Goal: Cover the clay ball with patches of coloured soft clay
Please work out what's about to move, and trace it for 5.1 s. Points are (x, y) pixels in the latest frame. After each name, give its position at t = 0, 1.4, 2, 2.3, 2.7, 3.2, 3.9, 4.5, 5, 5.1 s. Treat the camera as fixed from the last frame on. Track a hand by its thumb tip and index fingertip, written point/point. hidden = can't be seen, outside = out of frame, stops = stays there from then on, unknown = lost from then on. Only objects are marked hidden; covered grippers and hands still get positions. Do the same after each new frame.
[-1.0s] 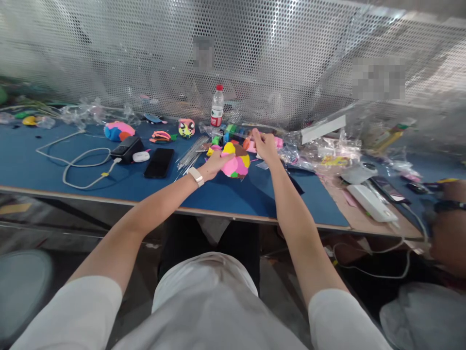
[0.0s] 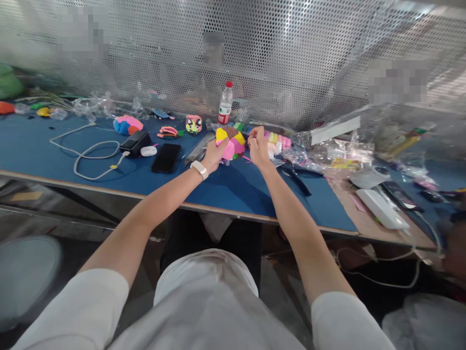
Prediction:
purple clay patch: (252, 137) (252, 128) (247, 134) (245, 131) (247, 129) (240, 138) (235, 137) (234, 139) (238, 136) (241, 141)
left hand: (229, 137)/(228, 142) (232, 135)/(231, 137) (234, 135)/(230, 140) (233, 134)/(231, 137) (232, 134)/(231, 134) (239, 144)/(236, 131) (235, 134)/(235, 135) (236, 131)/(233, 139) (238, 135)/(235, 133) (241, 141)/(239, 137)
right hand: (247, 135)/(242, 131) (252, 127)/(252, 124) (240, 136)/(244, 129) (249, 131)/(245, 124) (251, 127)/(245, 130) (239, 139)/(238, 136) (238, 138)/(235, 137) (240, 137)/(234, 138) (233, 142)/(238, 131) (235, 141)/(238, 138)

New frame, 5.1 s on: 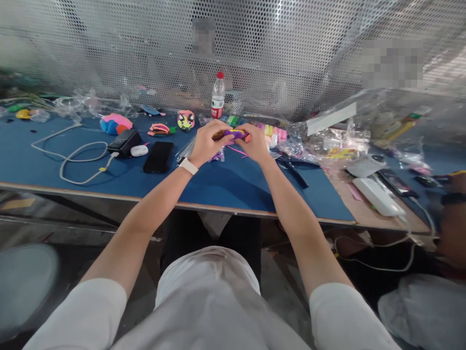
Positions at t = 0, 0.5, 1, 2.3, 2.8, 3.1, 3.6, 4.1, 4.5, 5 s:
purple clay patch: (236, 135) (237, 137) (236, 138) (224, 121) (226, 125) (227, 126) (228, 126) (227, 124) (225, 128) (224, 134)
left hand: (236, 135)/(234, 132) (236, 135)/(235, 132) (235, 135)/(234, 133) (224, 120)/(222, 119) (229, 125)/(228, 129) (228, 125)/(227, 129) (229, 125)/(227, 129) (227, 124)/(225, 127) (224, 120)/(225, 129) (228, 124)/(225, 130)
right hand: (230, 136)/(233, 133) (235, 132)/(233, 133) (234, 134)/(230, 133) (241, 122)/(238, 123) unknown

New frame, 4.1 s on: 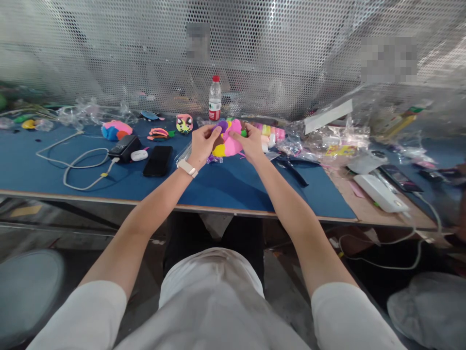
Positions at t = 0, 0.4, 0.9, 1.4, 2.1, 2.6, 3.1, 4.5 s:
purple clay patch: (223, 126) (221, 130) (220, 136) (220, 140) (223, 135) (225, 132) (222, 133) (223, 138)
left hand: (223, 126)/(221, 129) (220, 123)/(222, 131) (223, 126)/(221, 132) (225, 130)/(219, 137) (229, 132)/(222, 135) (227, 129)/(224, 138) stops
right hand: (229, 129)/(234, 130) (236, 123)/(240, 135) (234, 127)/(239, 137) (230, 129)/(236, 139) (228, 129)/(233, 138) (236, 124)/(240, 135) (234, 124)/(239, 136) (232, 125)/(232, 137)

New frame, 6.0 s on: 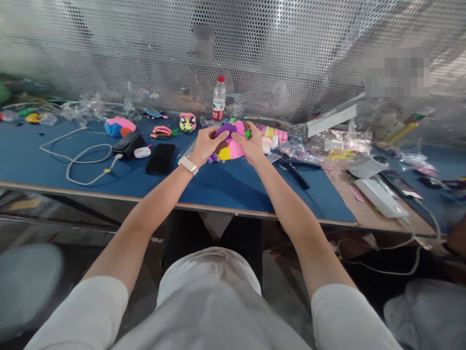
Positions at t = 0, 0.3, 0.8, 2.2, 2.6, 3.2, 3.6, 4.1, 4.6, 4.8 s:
purple clay patch: (227, 129) (229, 128) (230, 130) (225, 132) (231, 133) (229, 137) (228, 140) (228, 140) (230, 136) (231, 137)
left hand: (232, 130)/(225, 138) (232, 130)/(227, 140) (232, 131)/(228, 138) (238, 140)/(226, 143) unknown
right hand: (231, 132)/(237, 128) (236, 125)/(241, 127) (232, 130)/(240, 127) (234, 128)/(237, 128) (237, 125)/(242, 129) (234, 131)/(237, 132) (233, 131)/(237, 137) (231, 129)/(239, 138) (238, 124)/(244, 136) (240, 125)/(247, 136)

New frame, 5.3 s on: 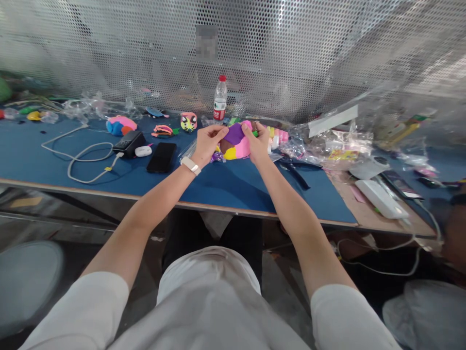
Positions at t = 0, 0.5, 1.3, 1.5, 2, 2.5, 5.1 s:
purple clay patch: (234, 134) (234, 133) (233, 136) (231, 137) (228, 140) stops
left hand: (230, 128)/(227, 130) (226, 125)/(225, 132) (231, 129)/(229, 129) (231, 129)/(229, 131) (228, 127)/(223, 134) (231, 128)/(224, 137) (217, 120)/(225, 140)
right hand: (243, 122)/(249, 135) (244, 122)/(247, 133) (239, 125)/(245, 135) (238, 126)/(244, 137) (237, 130)/(242, 138) (235, 132)/(242, 140) (229, 143)/(236, 138)

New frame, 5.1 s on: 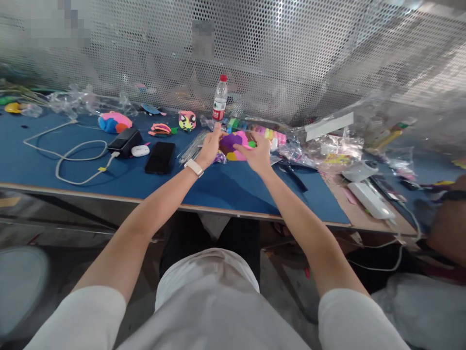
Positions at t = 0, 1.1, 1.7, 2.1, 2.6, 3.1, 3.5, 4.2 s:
multicoloured clay ball: (236, 146) (237, 198) (244, 196) (239, 188) (236, 187) stops
left hand: (221, 121)/(227, 142) (253, 185)/(266, 173) (253, 188)/(259, 172) (230, 138)/(237, 131) (220, 194)/(219, 178) (223, 202)/(221, 185) (226, 202)/(223, 185) (227, 194)/(222, 179)
right hand: (232, 145)/(239, 140) (232, 184)/(235, 161) (258, 182)/(266, 159) (242, 162)/(247, 141) (230, 185)/(233, 168) (228, 186)/(229, 170) stops

